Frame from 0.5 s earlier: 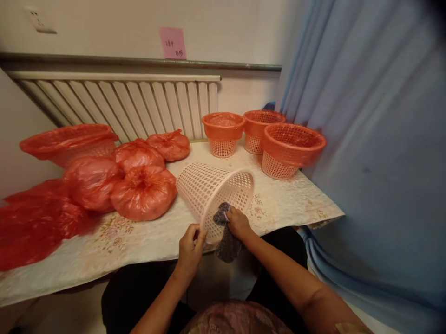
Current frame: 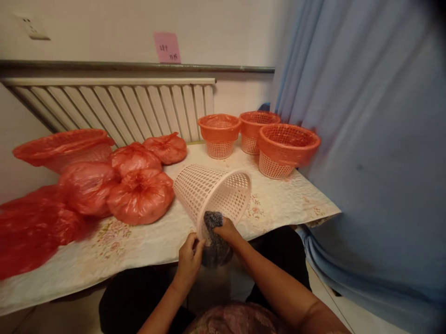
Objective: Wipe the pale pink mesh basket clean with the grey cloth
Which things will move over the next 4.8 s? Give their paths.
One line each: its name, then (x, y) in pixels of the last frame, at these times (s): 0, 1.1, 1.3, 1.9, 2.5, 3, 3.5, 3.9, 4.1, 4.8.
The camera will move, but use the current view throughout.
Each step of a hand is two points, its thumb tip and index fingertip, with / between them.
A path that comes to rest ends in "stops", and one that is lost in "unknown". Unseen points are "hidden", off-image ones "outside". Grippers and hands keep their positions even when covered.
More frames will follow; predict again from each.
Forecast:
grey cloth: (215, 238) (216, 239) (207, 249) (217, 234) (218, 232) (220, 235) (211, 241) (228, 232) (227, 232) (215, 242)
left hand: (203, 241)/(203, 243) (205, 242)/(205, 241) (198, 239)/(198, 243) (199, 236)/(200, 246) (198, 229)/(195, 243) (204, 246)/(202, 246) (197, 237)/(196, 239) (202, 241)/(200, 247) (206, 244)/(206, 247) (195, 243)/(194, 249)
right hand: (216, 228)/(212, 224) (217, 229)/(212, 224) (210, 237)/(203, 230) (218, 233)/(213, 228) (224, 236)/(219, 231) (222, 232)/(218, 226) (221, 238)/(214, 233) (234, 226)/(230, 219) (231, 228)/(226, 221) (222, 234)/(215, 228)

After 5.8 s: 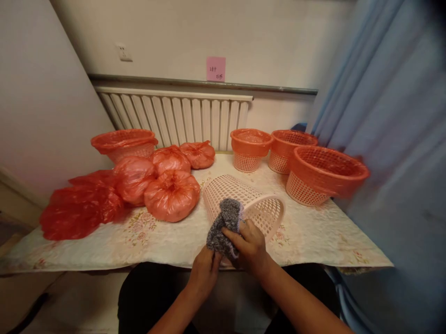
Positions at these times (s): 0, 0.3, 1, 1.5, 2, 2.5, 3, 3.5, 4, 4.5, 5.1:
pale pink mesh basket: (239, 207) (233, 213) (234, 217) (235, 217) (232, 220) (220, 220) (225, 220) (225, 222) (227, 225) (224, 221) (228, 221)
grey cloth: (225, 227) (248, 208) (270, 210) (267, 230) (272, 217) (246, 221) (269, 225) (262, 244) (259, 219) (257, 218) (262, 241)
left hand: (218, 253)/(221, 253) (217, 256)/(217, 263) (216, 257)/(216, 264) (216, 260)/(216, 263) (205, 249)/(204, 248) (212, 232)/(222, 215) (210, 235)/(220, 218) (203, 242)/(213, 221) (207, 241)/(216, 217) (207, 238)/(221, 215) (207, 238)/(220, 216)
right hand: (228, 240)/(223, 228) (252, 212)/(248, 202) (277, 206)/(282, 201) (276, 223)/(278, 227) (272, 215)/(281, 211) (251, 219)/(251, 212) (267, 223)/(275, 217) (268, 241)/(271, 243) (257, 222)/(261, 211) (256, 221)/(261, 209) (270, 237)/(274, 234)

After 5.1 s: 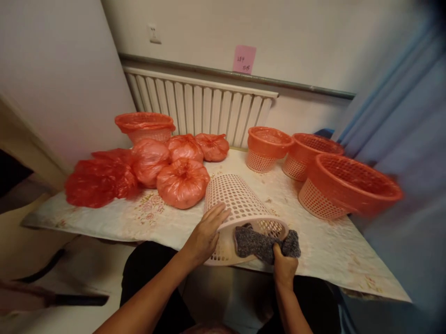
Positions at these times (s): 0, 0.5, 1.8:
grey cloth: (266, 244) (280, 226) (264, 241)
left hand: (214, 230)/(231, 211) (208, 231)/(220, 208) (217, 230)/(233, 211)
right hand: (276, 241)/(280, 239) (281, 224)/(288, 219) (277, 239)/(276, 243)

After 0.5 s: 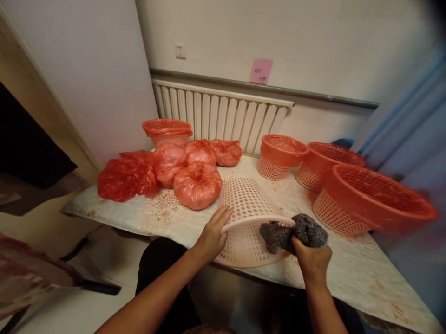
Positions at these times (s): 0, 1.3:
grey cloth: (293, 234) (275, 249)
left hand: (221, 231)/(234, 210) (230, 231)/(247, 214)
right hand: (294, 232)/(301, 228) (289, 248)/(288, 252)

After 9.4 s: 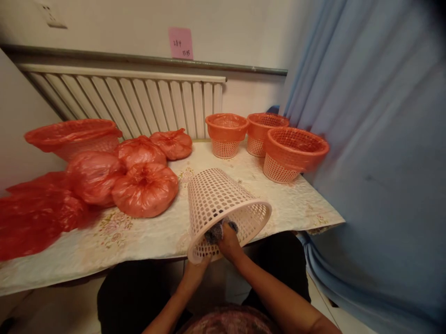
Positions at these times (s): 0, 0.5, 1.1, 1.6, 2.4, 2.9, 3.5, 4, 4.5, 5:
pale pink mesh basket: (223, 211) (206, 205) (215, 198) (215, 202) (228, 207) (228, 209) (227, 208) (229, 202) (225, 208) (213, 203)
grey cloth: (219, 231) (210, 220) (205, 222) (216, 223) (226, 218) (223, 217) (219, 216) (241, 222) (262, 213) (271, 226)
left hand: (208, 250)/(205, 240) (183, 239)/(184, 231) (187, 230)/(189, 216) (204, 240)/(201, 232) (201, 243)/(199, 226) (207, 249)/(209, 228) (209, 246)/(210, 225) (214, 243)/(217, 223) (209, 249)/(209, 228) (183, 223)/(182, 211)
right hand: (216, 234)/(209, 226) (211, 229)/(210, 233) (204, 233)/(198, 228) (218, 232)/(214, 232) (230, 220)/(226, 217) unknown

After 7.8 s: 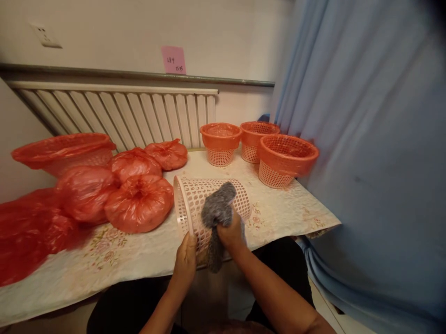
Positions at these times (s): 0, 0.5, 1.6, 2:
grey cloth: (217, 217) (215, 220) (190, 208) (196, 208)
left hand: (194, 235)/(202, 231) (195, 235)/(203, 231) (208, 262)/(213, 255) (199, 229)/(208, 221)
right hand: (220, 217)/(217, 205) (221, 202)/(215, 194) (188, 204)/(182, 201) (193, 203)/(188, 198)

